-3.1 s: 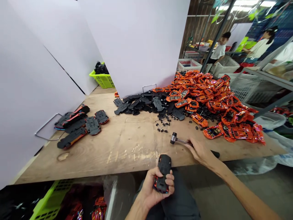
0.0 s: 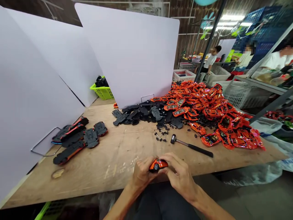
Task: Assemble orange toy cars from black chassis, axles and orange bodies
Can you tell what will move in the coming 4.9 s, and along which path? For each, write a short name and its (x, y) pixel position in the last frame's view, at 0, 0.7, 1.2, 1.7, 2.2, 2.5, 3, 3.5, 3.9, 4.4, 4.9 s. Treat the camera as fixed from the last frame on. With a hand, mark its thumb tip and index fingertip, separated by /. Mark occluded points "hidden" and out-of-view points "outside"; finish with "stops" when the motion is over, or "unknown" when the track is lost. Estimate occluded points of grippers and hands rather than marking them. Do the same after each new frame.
assembled orange toy car: (158, 165) (130, 152) (77, 130) stops
black car chassis: hidden hidden hidden hidden (140, 149) (145, 157) (155, 157) (154, 159) (156, 161) (152, 166) (154, 168)
orange car body: (211, 139) (211, 139) (211, 139) (211, 139) (211, 139) (211, 139) (211, 139) (217, 135) (182, 154) (159, 161) (156, 161)
metal axle with black wheels: hidden hidden hidden hidden (168, 136) (150, 153) (157, 156) (163, 159) (164, 160) hidden hidden
left hand: (162, 172)/(158, 163) (129, 141)/(129, 144) (106, 113)/(104, 110) (151, 121)/(155, 108) (141, 141)/(145, 141) (144, 150)/(143, 152) (154, 155)/(149, 158) (152, 156)/(146, 158) (154, 158)/(148, 161) (148, 153)/(154, 158) (154, 157)/(150, 161)
right hand: (163, 167)/(158, 160) (186, 153)/(185, 147) (174, 132)/(173, 128) (152, 112)/(156, 113) (166, 137)/(166, 138) (150, 161)/(152, 149) (155, 165)/(153, 146) (216, 136)/(211, 133) (185, 147)/(178, 144) (162, 171)/(157, 155) (161, 171)/(155, 156)

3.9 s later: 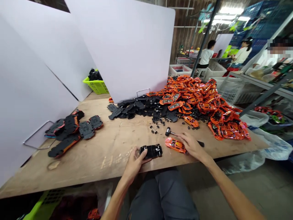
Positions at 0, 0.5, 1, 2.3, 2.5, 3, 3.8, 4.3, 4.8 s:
small black-handled hammer: (182, 137) (182, 137) (182, 137) (182, 137) (182, 137) (182, 137) (182, 137) (184, 142) (177, 155)
black car chassis: (151, 152) (146, 156) (149, 158) (161, 156) (161, 155) (155, 146) (163, 155) (154, 173) (153, 171)
orange car body: (176, 145) (153, 151) (151, 152) (159, 154) (160, 153) (156, 148) (163, 149) (149, 184) (149, 181)
left hand: (148, 148)/(143, 151) (143, 144)/(149, 149) (149, 148)/(145, 152) (163, 157)/(159, 155) (163, 157)/(160, 155) (158, 151)/(155, 146) (165, 159)/(163, 151) (155, 172)/(160, 171) (153, 171)/(160, 168)
right hand: (179, 139)/(173, 136) (156, 160)/(152, 146) (156, 160)/(150, 147) (161, 156)/(161, 149) (164, 153)/(163, 149) (160, 151)/(158, 146) (162, 148)/(161, 147) (175, 139)/(175, 139) (169, 158)/(158, 155)

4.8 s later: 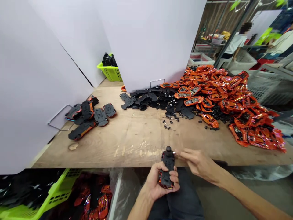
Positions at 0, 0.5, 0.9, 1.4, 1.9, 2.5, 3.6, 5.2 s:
small black-handled hammer: (195, 158) (191, 152) (198, 156) (208, 141) stops
black car chassis: (167, 169) (166, 169) (166, 168) (164, 153) (166, 155) (166, 162) hidden (85, 117)
orange car body: (162, 178) (162, 179) (162, 177) (167, 148) (169, 151) (169, 157) hidden hidden
left hand: (166, 170)/(174, 167) (166, 169)/(174, 166) (168, 168)/(174, 166) (172, 153)/(167, 143) (172, 155)/(173, 148) (171, 166)/(167, 160) (109, 111)/(108, 105) (164, 142)/(159, 138)
right hand: (185, 158)/(173, 153) (181, 151)/(172, 149) (188, 153)/(180, 148) (178, 160)/(179, 151) (177, 152)/(176, 149) (174, 160)/(170, 153) (188, 145)/(186, 138) (171, 146)/(172, 128)

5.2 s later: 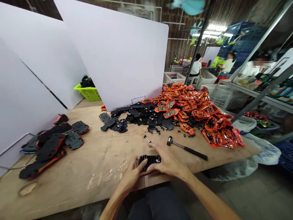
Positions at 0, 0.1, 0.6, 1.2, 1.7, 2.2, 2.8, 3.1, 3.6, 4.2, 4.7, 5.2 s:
black car chassis: (149, 162) (148, 163) (148, 163) (142, 168) (136, 171) (141, 175) (142, 173) (142, 173) (142, 172) (145, 174) (156, 162) (158, 167)
orange car body: (187, 128) (187, 128) (188, 130) (160, 161) (147, 165) (144, 167) (144, 165) (143, 166) (143, 166) (146, 168) (154, 165) (156, 165)
left hand: (145, 159)/(141, 156) (144, 159)/(139, 157) (145, 159)/(139, 159) (138, 164)/(134, 163) (133, 157)/(143, 160) (140, 163)/(138, 166) (140, 162)/(139, 166) (140, 162)/(137, 168) (140, 161)/(136, 168) (143, 163)/(145, 162) (152, 169)/(152, 165) (159, 168)/(155, 167)
right hand: (152, 162)/(151, 143) (171, 135)/(170, 130) (184, 129)/(187, 127) (171, 156)/(154, 155) (150, 174)/(145, 162) (148, 173)/(143, 162) (147, 171)/(144, 161) (146, 174)/(144, 161) (145, 177)/(144, 161) (147, 178)/(146, 161) (156, 167)/(156, 159) (156, 167)/(157, 160)

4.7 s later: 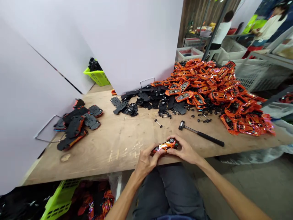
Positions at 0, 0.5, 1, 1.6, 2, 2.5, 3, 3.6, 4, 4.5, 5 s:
small black-handled hammer: (201, 134) (201, 134) (201, 134) (201, 134) (201, 134) (198, 138) (193, 148) (194, 149) (195, 134) (196, 131) (196, 131)
black car chassis: (167, 144) (169, 148) (162, 140) (163, 145) (170, 149) (162, 171) (161, 168) (161, 167) (168, 175) (161, 143) (159, 142)
orange car body: (165, 147) (167, 147) (162, 135) (163, 147) (171, 144) (157, 181) (156, 178) (156, 178) (175, 182) (161, 139) (159, 139)
left hand: (163, 150)/(163, 146) (170, 149)/(166, 148) (162, 140)/(161, 135) (160, 144)/(162, 147) (170, 159)/(171, 146) (161, 169)/(169, 167) (159, 167)/(168, 164) (159, 165)/(167, 162) (169, 171)/(172, 167) (159, 145)/(160, 137) (158, 143)/(155, 137)
right hand: (167, 149)/(167, 141) (168, 148)/(169, 142) (167, 144)/(170, 134) (167, 146)/(167, 143) (167, 146)/(166, 143) (189, 137)/(187, 136) (185, 153)/(172, 148) (187, 152)/(174, 149) (186, 135)/(182, 130) (167, 142)/(168, 135) (171, 140)/(168, 134)

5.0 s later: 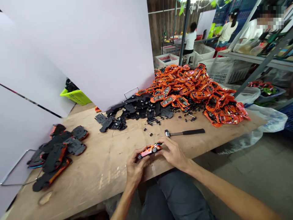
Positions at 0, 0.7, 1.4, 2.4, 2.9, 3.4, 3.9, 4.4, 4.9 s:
black car chassis: (150, 153) (129, 161) (39, 151) hidden hidden hidden hidden hidden hidden
orange car body: (149, 150) (133, 158) (42, 154) hidden hidden hidden hidden hidden hidden
black car chassis: hidden hidden hidden (110, 134) (109, 134) (147, 163) (152, 155) (150, 152) (150, 154)
orange car body: hidden hidden hidden hidden hidden hidden hidden (182, 104) (175, 125)
black car chassis: hidden hidden (113, 127) (132, 135) (134, 134) stops
metal axle with black wheels: (148, 132) (148, 132) (148, 132) (147, 132) (154, 136) (155, 154) (157, 151) stops
left hand: (149, 155)/(145, 149) (127, 148)/(138, 157) (53, 142)/(30, 145) (134, 137)/(135, 129) (116, 134)/(111, 130) (148, 157)/(148, 157) (151, 153)/(150, 148) (145, 151)/(140, 147) (146, 152)/(141, 149)
right hand: (161, 149)/(156, 144) (169, 131)/(167, 123) (169, 132)/(167, 126) (144, 139)/(140, 133) (154, 142)/(147, 135) (151, 167)/(147, 143) (148, 168)/(144, 146) (181, 105)/(183, 101) (181, 123)/(181, 125)

